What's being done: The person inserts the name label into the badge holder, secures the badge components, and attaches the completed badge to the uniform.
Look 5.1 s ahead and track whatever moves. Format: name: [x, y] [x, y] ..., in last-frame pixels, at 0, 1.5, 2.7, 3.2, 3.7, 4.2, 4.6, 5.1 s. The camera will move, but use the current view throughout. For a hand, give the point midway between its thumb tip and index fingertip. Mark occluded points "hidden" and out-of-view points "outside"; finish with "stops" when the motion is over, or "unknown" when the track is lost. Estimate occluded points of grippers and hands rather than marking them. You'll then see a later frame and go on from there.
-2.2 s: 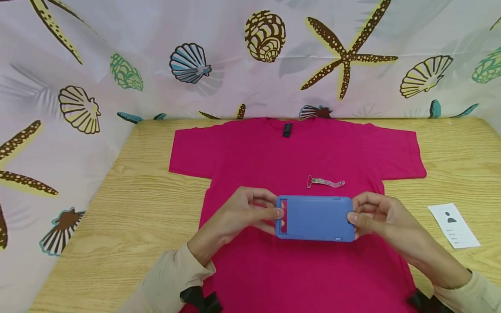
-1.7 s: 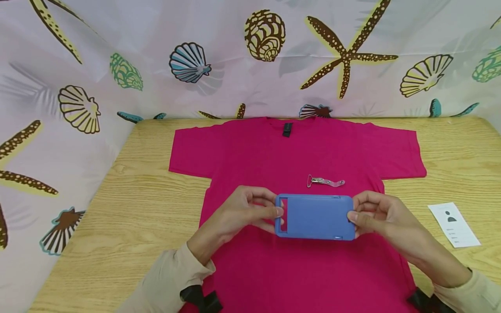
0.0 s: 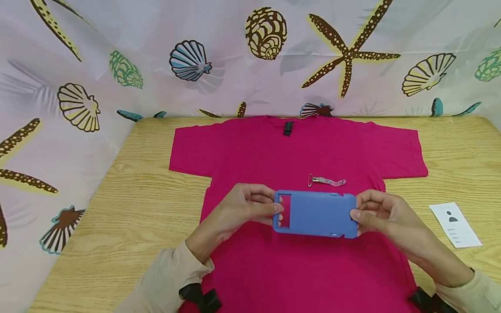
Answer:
blue badge holder back plate: [323, 215] [326, 213] [327, 213] [327, 212] [328, 212] [328, 211] [329, 212] [331, 208]
right hand: [329, 206] [332, 205] [333, 204] [333, 204] [334, 204] [334, 204] [335, 204] [338, 200]

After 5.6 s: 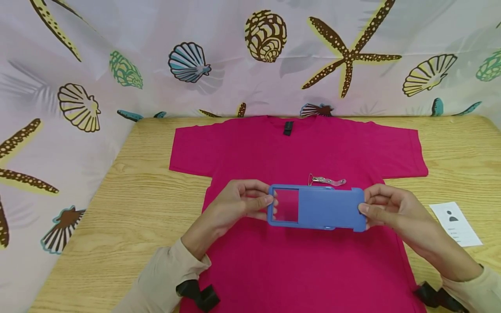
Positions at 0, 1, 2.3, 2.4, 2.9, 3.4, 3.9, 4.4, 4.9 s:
blue badge holder back plate: [332, 209] [334, 211] [338, 209] [338, 209] [339, 210] [339, 209] [342, 207] [344, 207] [345, 205]
right hand: [337, 201] [340, 204] [344, 201] [344, 201] [345, 202] [345, 202] [348, 200] stops

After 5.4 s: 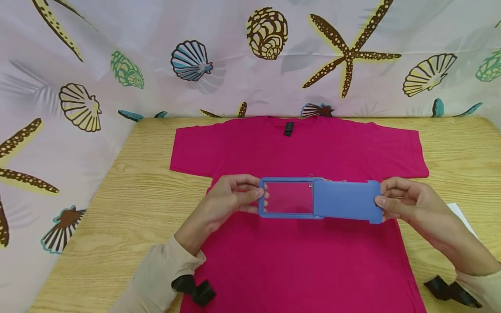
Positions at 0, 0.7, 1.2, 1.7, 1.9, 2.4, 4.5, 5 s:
blue badge holder frame with clear window: [292, 198] [276, 179] [269, 173] [272, 178] [272, 178] [274, 180] [280, 187] [282, 189]
blue badge holder back plate: [348, 200] [351, 196] [342, 204] [334, 210] [332, 209] [331, 207] [329, 211] [329, 211]
left hand: [250, 189] [237, 175] [229, 169] [233, 173] [232, 173] [235, 175] [241, 180] [242, 181]
right hand: [353, 194] [355, 192] [343, 197] [333, 201] stops

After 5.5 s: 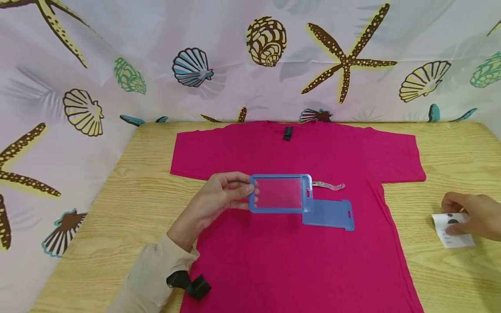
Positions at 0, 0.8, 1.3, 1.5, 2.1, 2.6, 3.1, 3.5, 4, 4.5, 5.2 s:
white ID name card: [452, 230] [441, 226] [421, 203] [427, 194] [397, 194] [386, 189] [378, 190] [366, 192] [358, 190] [343, 190] [331, 197]
right hand: [411, 215] [404, 202] [397, 189] [394, 190] [390, 188] [381, 180] [372, 178] [361, 185] [353, 186] [343, 186] [329, 193]

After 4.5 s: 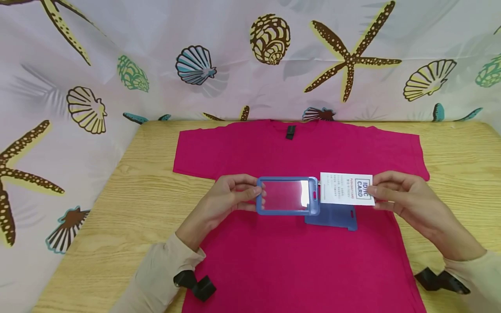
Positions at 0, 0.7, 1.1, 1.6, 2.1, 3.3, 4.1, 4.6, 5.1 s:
blue badge holder frame with clear window: [288, 196] [290, 198] [291, 198] [294, 202] [300, 204] [306, 206] [304, 207] [301, 203] [290, 191]
white ID name card: [347, 189] [334, 196] [331, 198] [320, 200] [311, 202] [302, 206] [300, 207] [297, 203] [287, 192]
left hand: [248, 187] [251, 188] [251, 189] [254, 192] [258, 194] [263, 197] [261, 197] [257, 193] [249, 183]
right hand: [347, 185] [332, 192] [329, 193] [319, 193] [310, 195] [304, 198] [305, 200] [310, 196] [330, 207]

